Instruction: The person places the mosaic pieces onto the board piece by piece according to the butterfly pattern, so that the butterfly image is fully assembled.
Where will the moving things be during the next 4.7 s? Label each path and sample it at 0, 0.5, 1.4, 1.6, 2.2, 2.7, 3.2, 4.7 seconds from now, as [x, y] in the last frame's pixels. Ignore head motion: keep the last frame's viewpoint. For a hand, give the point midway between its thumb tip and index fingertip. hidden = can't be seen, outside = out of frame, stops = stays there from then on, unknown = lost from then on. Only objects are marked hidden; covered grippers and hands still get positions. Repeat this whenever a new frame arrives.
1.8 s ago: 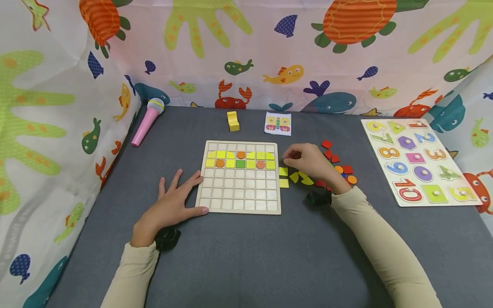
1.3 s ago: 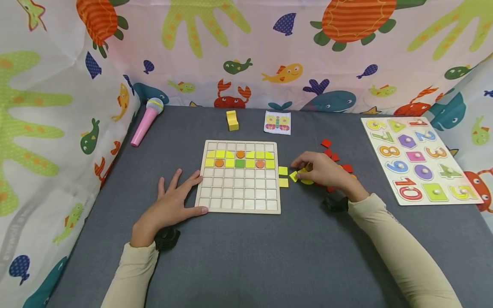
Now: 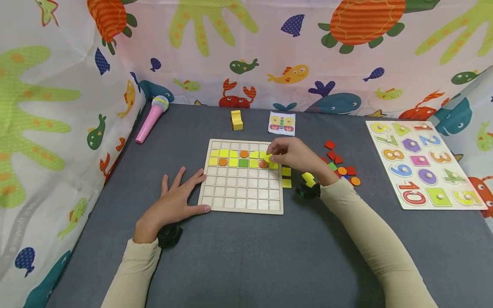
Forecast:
yellow quarter-circle tile: [268, 158] [233, 159] [212, 169] stops
yellow square tile: [287, 172] [287, 172] [287, 172] [287, 172] [287, 172] [287, 172] [287, 172] [286, 156]
right hand: [270, 157] [236, 157] [218, 167] [220, 167] [223, 169] [248, 161] [284, 159] [289, 155]

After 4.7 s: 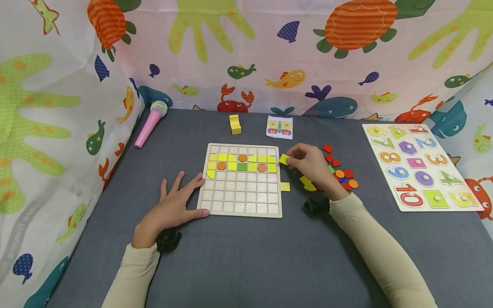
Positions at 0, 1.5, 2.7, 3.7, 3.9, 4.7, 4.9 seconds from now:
yellow square tile: [284, 159] [221, 173] stops
right hand: [287, 158] [225, 170] [235, 170] [285, 183] [286, 187] [288, 182] [287, 176]

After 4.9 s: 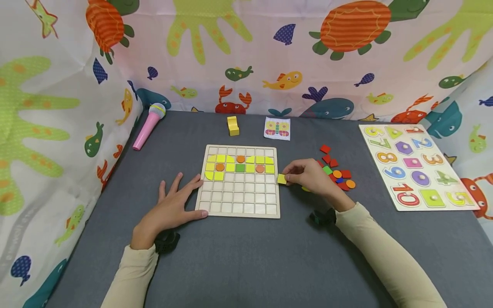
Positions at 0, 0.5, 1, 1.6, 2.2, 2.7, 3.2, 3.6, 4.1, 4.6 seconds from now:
yellow square tile: [282, 179] [255, 171] [232, 173] [229, 176] stops
green square tile: [309, 163] [309, 163] [309, 163] [309, 163] [309, 163] [309, 164] [309, 164] [308, 163] [303, 161] [272, 162]
right hand: [284, 176] [258, 169] [237, 170] [232, 174] [257, 164] [297, 155] [309, 157] [309, 163] [303, 158] [275, 159]

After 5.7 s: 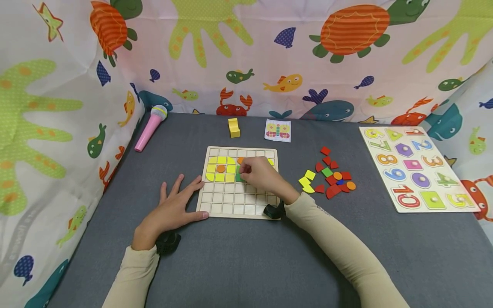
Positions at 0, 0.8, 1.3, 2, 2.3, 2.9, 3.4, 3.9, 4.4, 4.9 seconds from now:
yellow square tile: [310, 175] [310, 175] [310, 175] [310, 175] [309, 174] [310, 172] [289, 170] [266, 175] [250, 178] [249, 179]
right hand: [243, 175] [246, 176] [267, 168] [307, 166] [310, 172] [310, 170] [291, 168] [267, 172] [253, 176] [251, 176]

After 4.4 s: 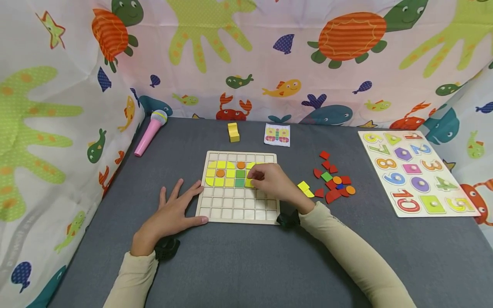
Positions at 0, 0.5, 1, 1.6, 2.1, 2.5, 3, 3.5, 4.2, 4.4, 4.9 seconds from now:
yellow square tile: [303, 186] [303, 186] [303, 186] [303, 186] [303, 186] [302, 186] [301, 183] [283, 180] [263, 182] stops
right hand: [252, 180] [251, 181] [252, 182] [275, 177] [302, 177] [303, 186] [304, 179] [286, 178] [265, 179] stops

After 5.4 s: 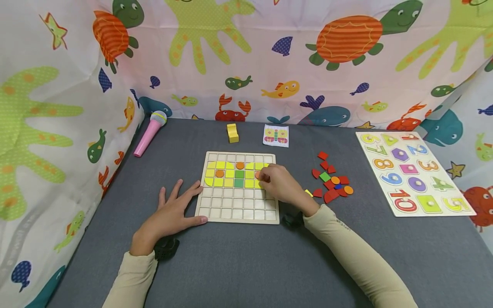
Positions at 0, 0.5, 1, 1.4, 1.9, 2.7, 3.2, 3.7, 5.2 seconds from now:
yellow quarter-circle tile: [309, 192] [309, 192] [309, 192] [306, 194] [304, 190] [301, 183] [290, 172] [271, 177] [269, 183]
right hand: [261, 181] [267, 182] [294, 184] [306, 193] [305, 192] [303, 183] [293, 170] [274, 175] [274, 183]

